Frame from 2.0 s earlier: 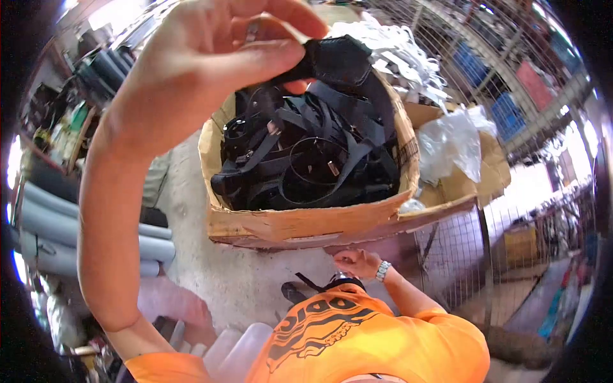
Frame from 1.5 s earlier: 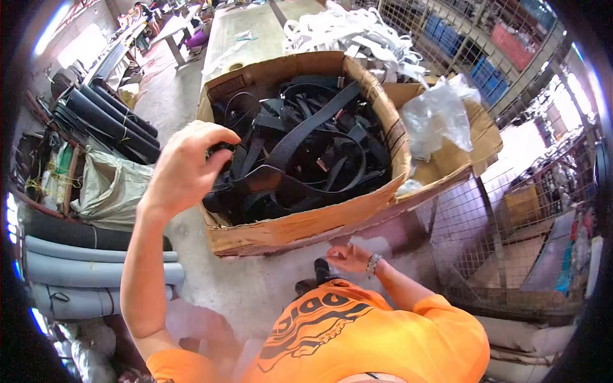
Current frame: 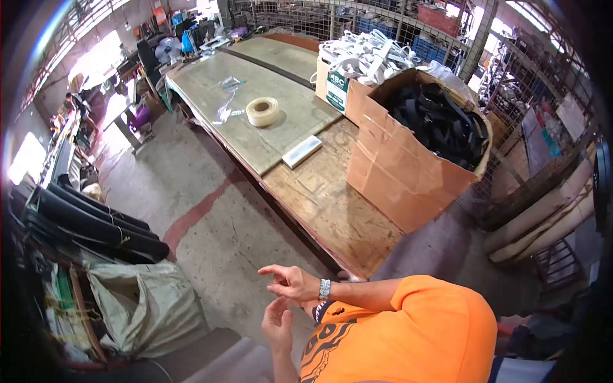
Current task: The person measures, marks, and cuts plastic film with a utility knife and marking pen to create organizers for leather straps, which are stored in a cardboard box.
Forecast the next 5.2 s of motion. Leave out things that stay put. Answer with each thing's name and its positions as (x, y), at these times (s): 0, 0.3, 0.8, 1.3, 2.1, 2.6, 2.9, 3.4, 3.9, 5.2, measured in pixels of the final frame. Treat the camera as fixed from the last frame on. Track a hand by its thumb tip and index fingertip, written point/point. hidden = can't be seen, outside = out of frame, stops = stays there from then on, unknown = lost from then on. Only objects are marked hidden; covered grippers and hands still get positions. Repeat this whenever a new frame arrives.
long clear plastic film strip: (284, 299) (229, 259) (198, 183) (179, 133) (206, 111) (199, 112) (201, 113) (207, 108) (209, 95) (184, 78)
left hand: (289, 311)/(282, 300) (233, 266)/(235, 263) (197, 192)/(200, 192) (176, 142)/(177, 144) (202, 115)/(203, 117) (196, 115)/(197, 117) (195, 114)/(195, 118) (206, 106)/(207, 110) (210, 91)/(210, 93) (183, 68)/(184, 68)
right hand: (271, 287)/(262, 271) (218, 244)/(211, 229) (196, 177)/(200, 166) (177, 132)/(189, 124) (206, 109)/(218, 104) (198, 111)/(212, 107) (199, 112)/(212, 114) (213, 106)/(223, 108) (218, 91)/(222, 94) (187, 85)/(188, 87)

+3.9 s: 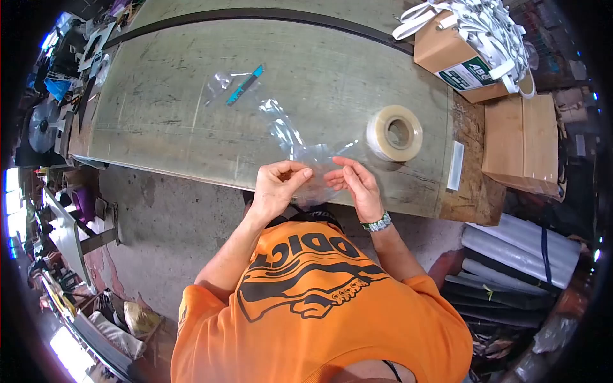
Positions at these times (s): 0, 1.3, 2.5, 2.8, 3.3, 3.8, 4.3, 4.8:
long clear plastic film strip: (316, 182) (133, 158) (134, 110) (130, 111) (131, 109) (141, 109) stops
left hand: (307, 173)/(307, 174) (98, 135)/(100, 133) (99, 110)/(96, 109) stops
right hand: (345, 168)/(334, 159) (166, 172)/(169, 169) (164, 103)/(169, 102) (160, 101)/(164, 100) (164, 97)/(169, 96) (176, 103)/(185, 95) (178, 107)/(185, 104) (178, 110)/(186, 105)

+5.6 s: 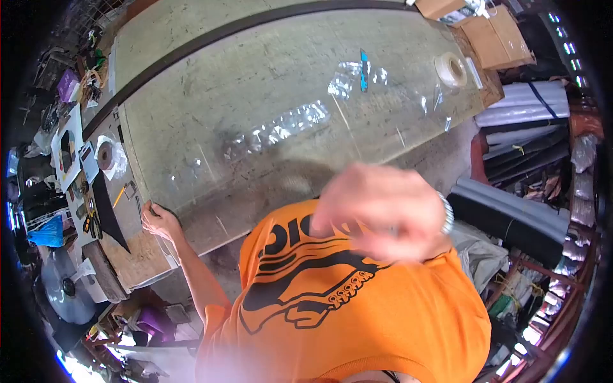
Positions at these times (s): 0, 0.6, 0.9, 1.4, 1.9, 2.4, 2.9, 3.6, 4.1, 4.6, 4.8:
long clear plastic film strip: (251, 140) (251, 140) (251, 140) (251, 140) (251, 140) (251, 140) (251, 140) (263, 151) (386, 132) (433, 148) (453, 156)
left hand: (154, 205)/(147, 201) (153, 208)/(147, 204) (163, 204)/(153, 203) (372, 168)/(370, 154) (380, 145)/(378, 132) (376, 119)/(373, 123) (355, 117)/(351, 114) (349, 132)/(343, 129) (441, 142)/(437, 141) (477, 157)/(472, 156) (485, 164)/(482, 163)
right hand: (353, 235)/(324, 210) (425, 291)/(411, 278) (408, 207)/(402, 178) (454, 183)/(451, 164) (472, 161)/(470, 157) (459, 145)/(460, 149) (455, 126)/(456, 129) (450, 132)/(450, 135) (456, 141)/(452, 136) (480, 146)/(478, 143) (493, 151)/(491, 151)

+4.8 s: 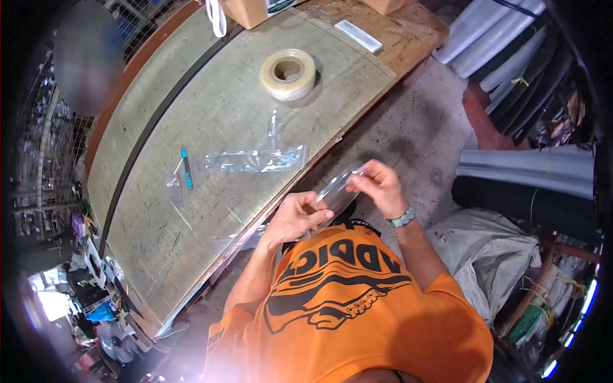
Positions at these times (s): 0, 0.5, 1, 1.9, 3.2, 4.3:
long clear plastic film strip: (257, 232) (402, 155) (454, 101) (470, 52) outside outside
left hand: (331, 214)/(324, 215) (379, 162)/(375, 159) (447, 84)/(447, 83) (482, 44)/(473, 42) outside outside
right hand: (356, 175)/(357, 175) (511, 156)/(509, 157) (488, 124)/(495, 117) (478, 47)/(478, 52) outside outside

